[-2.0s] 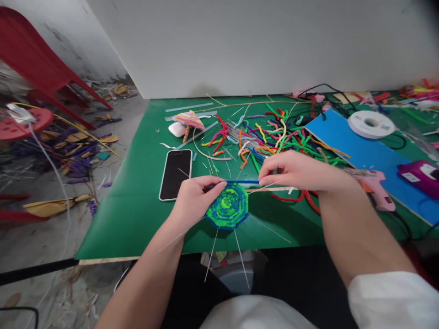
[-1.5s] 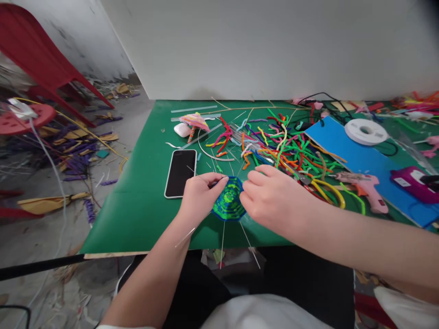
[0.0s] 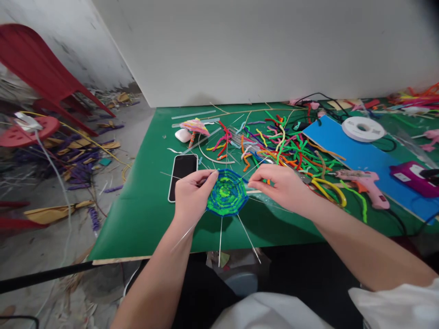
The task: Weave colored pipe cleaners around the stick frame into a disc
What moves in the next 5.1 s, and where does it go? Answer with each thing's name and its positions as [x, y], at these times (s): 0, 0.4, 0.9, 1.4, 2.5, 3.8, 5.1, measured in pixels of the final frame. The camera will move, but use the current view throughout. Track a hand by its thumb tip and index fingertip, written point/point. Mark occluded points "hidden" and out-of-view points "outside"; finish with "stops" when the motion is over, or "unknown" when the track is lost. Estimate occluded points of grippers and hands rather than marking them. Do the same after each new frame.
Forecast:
green and blue woven disc on stick frame: [226, 193] [229, 194] [241, 202] [233, 196] [236, 194] [243, 195] [257, 215]
long blue pipe cleaner: [244, 180] [245, 182] [250, 184] [251, 181] [254, 183] [251, 183] [256, 192]
left hand: [218, 174]/[218, 173] [220, 178]/[222, 175] [234, 188]/[239, 183] [221, 176]/[221, 173] [229, 179]/[229, 176] [233, 181]/[234, 178] [198, 180]/[229, 185]
right hand: [251, 184]/[251, 188] [261, 186]/[260, 193] [256, 180]/[262, 184] [259, 187]/[261, 192] [257, 182]/[253, 181] [255, 182]/[254, 180] [261, 195]/[261, 195]

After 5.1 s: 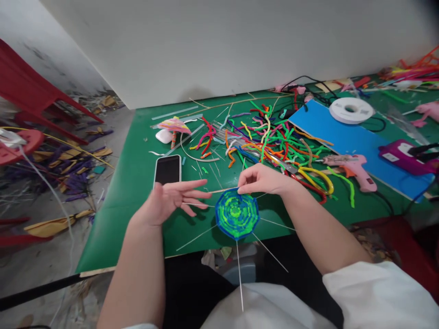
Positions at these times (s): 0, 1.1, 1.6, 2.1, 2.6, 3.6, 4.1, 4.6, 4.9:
green and blue woven disc on stick frame: [237, 214] [232, 226] [231, 216] [229, 217] [231, 216] [234, 215] [233, 218] [234, 217] [238, 191]
long blue pipe cleaner: [235, 190] [227, 203] [229, 195] [225, 196] [227, 194] [228, 194] [228, 194] [229, 193] hidden
left hand: [162, 187]/[207, 185] [233, 209]/[217, 219] [228, 196]/[229, 196] [226, 200]/[224, 202] [227, 200]/[226, 201] [227, 199]/[226, 198] [229, 198]/[226, 202] [230, 197]/[226, 200] [207, 187]/[223, 171]
right hand: [239, 193]/[241, 192] [233, 207]/[233, 205] [231, 198]/[232, 197] [230, 199]/[232, 198] [230, 198]/[232, 197] [232, 195]/[235, 193] [231, 197]/[234, 195] [231, 195]/[234, 193] [243, 171]/[248, 172]

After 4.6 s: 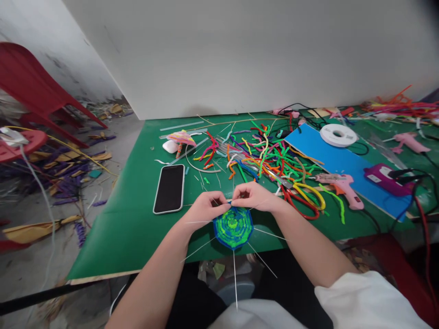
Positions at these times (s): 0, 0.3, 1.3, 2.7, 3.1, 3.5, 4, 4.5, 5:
green and blue woven disc on stick frame: [233, 226] [239, 201] [226, 200] [231, 224] [235, 219] [235, 218] [236, 219] [236, 214] [221, 197]
left hand: [231, 206]/[227, 209] [211, 195]/[226, 182] [223, 194]/[226, 185] [232, 215]/[240, 203] [232, 212]/[242, 199] [231, 211]/[241, 196] [232, 211]/[242, 197] [233, 201]/[238, 193] [218, 188]/[217, 178]
right hand: [232, 205]/[235, 203] [244, 183]/[248, 183] [312, 192]/[308, 188] [258, 209]/[253, 205] [251, 205]/[255, 204] [250, 203]/[252, 202] [249, 202]/[250, 203] [252, 201]/[246, 194] [306, 207]/[303, 198]

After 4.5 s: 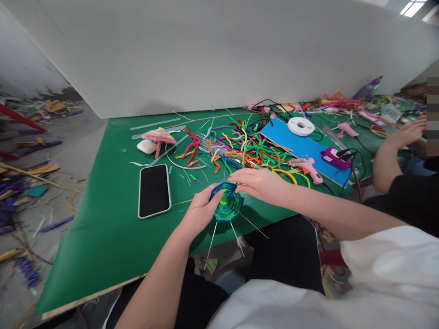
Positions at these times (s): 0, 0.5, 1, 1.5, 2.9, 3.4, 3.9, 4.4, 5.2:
green and blue woven disc on stick frame: [227, 202] [211, 189] [207, 188] [210, 192] [215, 198] [212, 192] stops
red and yellow handled scissors: [283, 176] [277, 182] [300, 180] [299, 218] [269, 213] [259, 204] [252, 199] stops
left hand: [223, 191]/[226, 184] [207, 180]/[205, 172] [202, 180]/[200, 172] [202, 185]/[203, 177] [209, 188]/[211, 181] [208, 181]/[209, 179] stops
right hand: [240, 187]/[234, 182] [283, 188]/[280, 181] [296, 189]/[299, 184] [299, 222]/[292, 231] [267, 222]/[274, 225] [253, 202]/[263, 215] [247, 197]/[257, 208] [259, 196]/[254, 213] [251, 196]/[262, 212]

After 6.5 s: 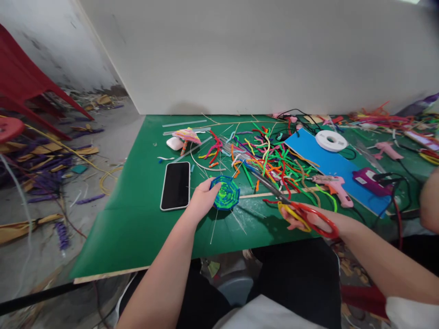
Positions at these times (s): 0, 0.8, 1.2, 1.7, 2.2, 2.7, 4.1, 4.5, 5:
green and blue woven disc on stick frame: [224, 192] [226, 190] [235, 199] [237, 201] [237, 202] [237, 202] [214, 179] [218, 180] [229, 188]
red and yellow handled scissors: [292, 208] [309, 219] [307, 199] stops
short blue pipe cleaner: hidden hidden hidden hidden hidden hidden [267, 160] [240, 183] [249, 171]
left hand: [223, 182]/[223, 180] [225, 181]/[223, 177] [233, 186]/[233, 182] [235, 189]/[237, 186] [236, 190]/[238, 187] [236, 187]/[235, 186] [217, 175]/[213, 175] [220, 177]/[217, 176] [231, 184]/[230, 182]
right hand: [303, 216]/[285, 217] [317, 225]/[309, 211] [298, 190]/[292, 189] [247, 188]/[246, 187] [245, 190]/[246, 188] [245, 190]/[248, 191] [263, 163]/[258, 161] [257, 173]/[247, 172] [253, 170]/[250, 162]

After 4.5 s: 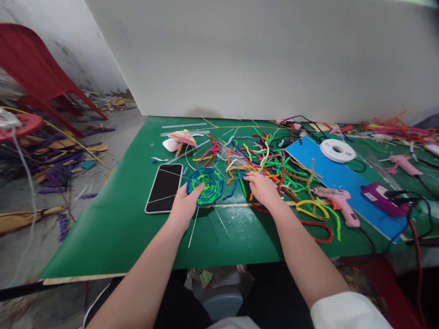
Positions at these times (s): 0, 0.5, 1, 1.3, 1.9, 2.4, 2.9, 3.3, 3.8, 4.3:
green and blue woven disc on stick frame: [205, 186] [217, 195] [211, 191] [210, 187] [227, 206] [226, 216] stops
short blue pipe cleaner: [233, 190] [241, 178] [234, 182] [229, 178] [231, 187] [226, 195] stops
left hand: [207, 183]/[206, 181] [218, 191]/[219, 189] [215, 188]/[212, 187] [215, 189]/[212, 184] [216, 201]/[222, 183] [226, 203]/[230, 197] [224, 200]/[219, 194] [222, 198]/[217, 194] stops
right hand: [251, 181]/[242, 179] [245, 177]/[243, 169] [240, 183]/[233, 176] [235, 187]/[229, 175] [235, 187]/[233, 192] [231, 194]/[231, 195] [232, 196]/[227, 196] [235, 194]/[226, 192] [234, 193]/[227, 192] [231, 199]/[225, 193]

